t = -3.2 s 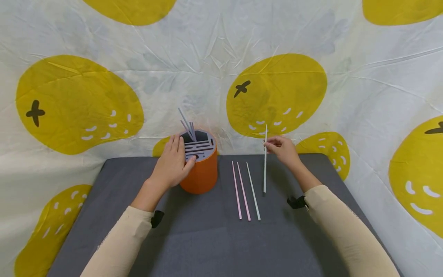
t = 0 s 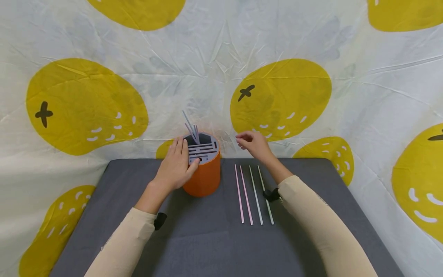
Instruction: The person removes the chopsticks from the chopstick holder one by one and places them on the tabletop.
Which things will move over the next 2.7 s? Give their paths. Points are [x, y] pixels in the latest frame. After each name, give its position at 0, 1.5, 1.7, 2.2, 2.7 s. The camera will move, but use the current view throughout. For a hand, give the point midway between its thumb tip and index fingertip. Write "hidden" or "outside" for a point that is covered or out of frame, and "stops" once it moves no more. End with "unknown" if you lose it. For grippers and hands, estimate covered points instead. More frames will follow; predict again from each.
right hand: [241, 140] [195, 124] [193, 125] [195, 123] unknown

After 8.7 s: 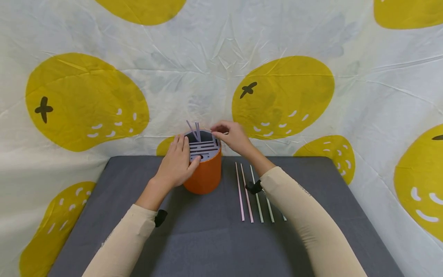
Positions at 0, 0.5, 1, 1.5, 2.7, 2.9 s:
light blue chopstick: [199, 132] [199, 132] [196, 130] [195, 131] [210, 121] hidden
right hand: [215, 132] [204, 134] [202, 132] [199, 132] [214, 117] unknown

